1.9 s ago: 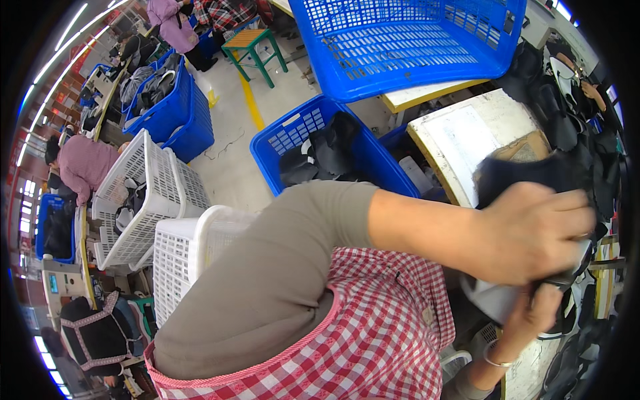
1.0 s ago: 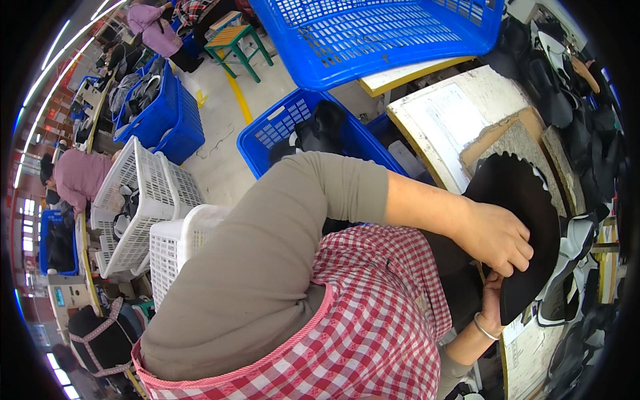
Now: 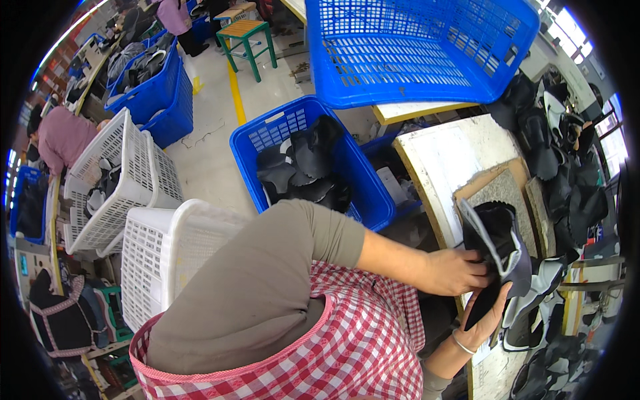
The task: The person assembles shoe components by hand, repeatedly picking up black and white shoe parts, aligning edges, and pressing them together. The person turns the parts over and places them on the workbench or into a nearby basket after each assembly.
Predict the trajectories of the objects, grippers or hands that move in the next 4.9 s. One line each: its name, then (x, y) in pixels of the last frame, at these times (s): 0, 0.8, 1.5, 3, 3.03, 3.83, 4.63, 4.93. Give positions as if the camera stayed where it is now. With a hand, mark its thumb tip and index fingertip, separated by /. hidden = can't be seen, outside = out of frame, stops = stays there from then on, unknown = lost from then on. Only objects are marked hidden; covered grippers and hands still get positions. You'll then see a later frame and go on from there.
black shoe upper with white lining: (497, 250) (482, 255) (471, 262) (431, 306) (431, 306) (419, 315) stops
left hand: (463, 290)/(471, 282) (466, 254)/(466, 262) (455, 260)/(461, 263) (404, 291)/(419, 287) (403, 291)/(418, 288) (412, 314)/(418, 316) (417, 316)/(419, 315) (418, 318)/(420, 315)
right hand: (508, 287)/(500, 272) (488, 273)/(488, 265) (479, 273)/(476, 267) (416, 339)/(417, 334) (416, 339)/(418, 334) (413, 322)/(418, 330) (410, 320)/(415, 325) (428, 326)/(439, 320)

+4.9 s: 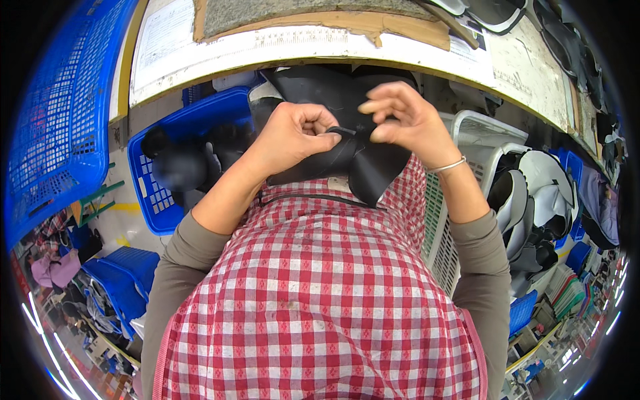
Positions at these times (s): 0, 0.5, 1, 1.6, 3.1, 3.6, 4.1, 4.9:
black shoe upper with white lining: (342, 130) (326, 144) (304, 147) (323, 151) (320, 143) (292, 138) (304, 142) (329, 142)
left hand: (340, 140)/(339, 135) (302, 130)/(309, 120) (268, 89)/(293, 110) (324, 122)/(335, 115) (304, 117)/(328, 110) (278, 95)/(279, 95) (289, 90)/(289, 92) (318, 138)/(310, 110)
right hand: (367, 127)/(371, 105) (345, 143)/(364, 141) (340, 140)/(358, 137) (349, 148)/(364, 134) (337, 143)/(340, 141) (306, 135)/(324, 125) (303, 137)/(314, 114) (336, 145)/(349, 130)

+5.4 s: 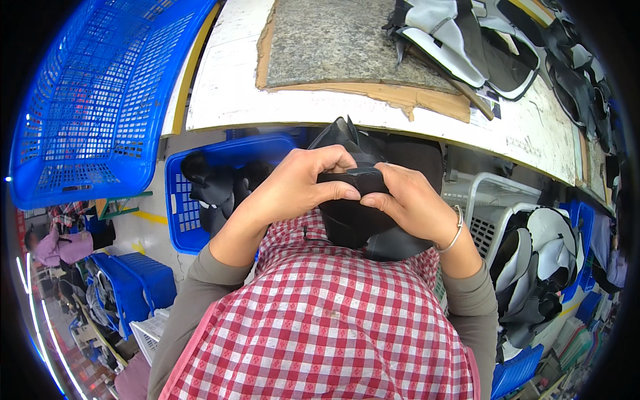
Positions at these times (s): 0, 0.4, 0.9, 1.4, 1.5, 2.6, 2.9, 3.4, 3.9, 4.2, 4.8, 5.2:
black shoe upper with white lining: (355, 200) (358, 203) (368, 205) (365, 205) (364, 207) (289, 164) (288, 183) (345, 207) (347, 195) (331, 169) (321, 183) (334, 165)
left hand: (354, 196)/(351, 177) (362, 188)/(358, 181) (394, 180)/(386, 171) (380, 179)/(380, 166) (378, 179)/(373, 166) (219, 73)/(235, 74) (352, 152)/(362, 145) (336, 210)/(356, 151) (318, 164)/(330, 167) (279, 198)/(281, 149) (270, 139)/(278, 142) (350, 190)/(362, 165)
right hand: (361, 204)/(376, 186) (367, 195)/(379, 183) (389, 182)/(389, 164) (387, 179)/(389, 174) (381, 188)/(386, 180) (462, 145)/(440, 131) (374, 171)/(367, 151) (403, 175)/(417, 158) (411, 170)/(424, 155) (401, 164)/(411, 151) (389, 222)/(397, 205) (402, 201)/(409, 180)

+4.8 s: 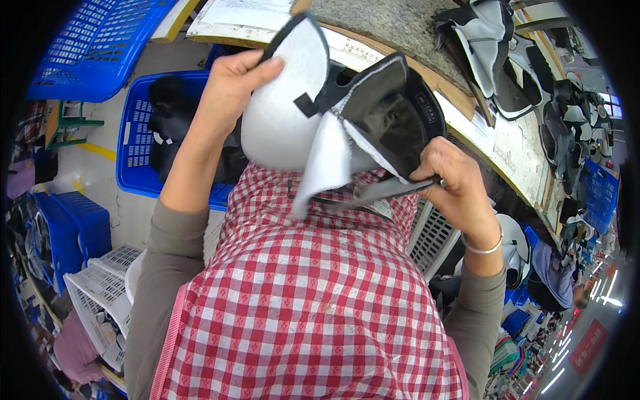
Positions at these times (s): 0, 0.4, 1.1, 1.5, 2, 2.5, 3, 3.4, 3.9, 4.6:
black shoe upper with white lining: (345, 125) (357, 113) (368, 141) (375, 122) (362, 144) (362, 136) (370, 146) (346, 148) (362, 143) (375, 153)
left hand: (297, 63)/(301, 71) (367, 142)/(396, 121) (335, 170)/(347, 165) (386, 170)/(385, 166) (418, 128)/(417, 118) (324, 127)/(325, 119) (352, 109)/(359, 112) (310, 142)/(313, 137) (341, 136)/(352, 122) (370, 131)/(371, 128)
right hand: (407, 183)/(422, 168) (411, 168)/(425, 150) (411, 201)/(414, 177) (419, 184)/(422, 164) (391, 158)/(391, 153) (355, 164)/(359, 163) (338, 174)/(334, 169) (349, 153)/(344, 133) (369, 149)/(370, 134) (387, 156)/(395, 142)

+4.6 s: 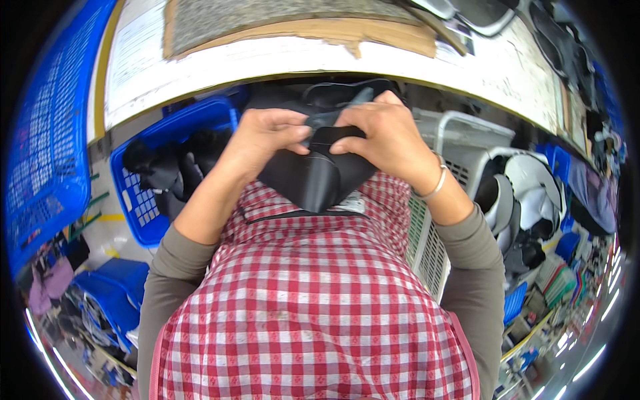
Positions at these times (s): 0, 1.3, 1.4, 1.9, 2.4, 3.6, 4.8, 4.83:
black shoe upper with white lining: (322, 150) (313, 158) (310, 160) (306, 164) (314, 165) (319, 163) (306, 170) (307, 170)
left hand: (307, 129)/(311, 121) (312, 142)/(316, 132) (306, 143)/(307, 136) (317, 159)/(321, 146) (320, 151)/(331, 129) (333, 133)/(347, 121) (320, 127)/(324, 128) (321, 127)/(322, 126)
right hand: (336, 149)/(342, 128) (328, 141)/(337, 116) (339, 134)/(350, 107) (343, 150)/(352, 122) (344, 150)/(356, 125) (343, 144)/(369, 117) (323, 150)/(349, 130) (324, 150)/(349, 131)

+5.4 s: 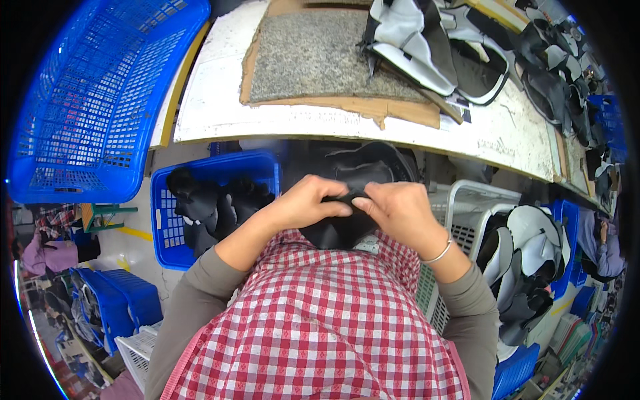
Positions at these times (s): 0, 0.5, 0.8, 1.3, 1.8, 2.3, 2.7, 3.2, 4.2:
black shoe upper with white lining: (350, 195) (198, 78) (196, 34) stops
black shoe upper with white lining: (410, 45) (410, 45) outside (367, 60) (371, 44) (365, 73) (345, 77) (369, 84) (375, 66)
left hand: (345, 212)/(342, 204) (181, 86)/(178, 75) (260, 50)/(270, 20) (305, 82)/(312, 62) (349, 90)/(360, 76) (328, 134)/(343, 111) (319, 133)/(327, 114) (302, 116)/(313, 102) (325, 97)/(351, 89)
right hand: (360, 207)/(377, 204) (422, 69)/(438, 48) outside (435, 60)/(422, 55) (371, 87)/(386, 75) (458, 68)/(444, 81) (386, 136)/(367, 154) (455, 103)/(447, 114) (404, 67)/(413, 36)

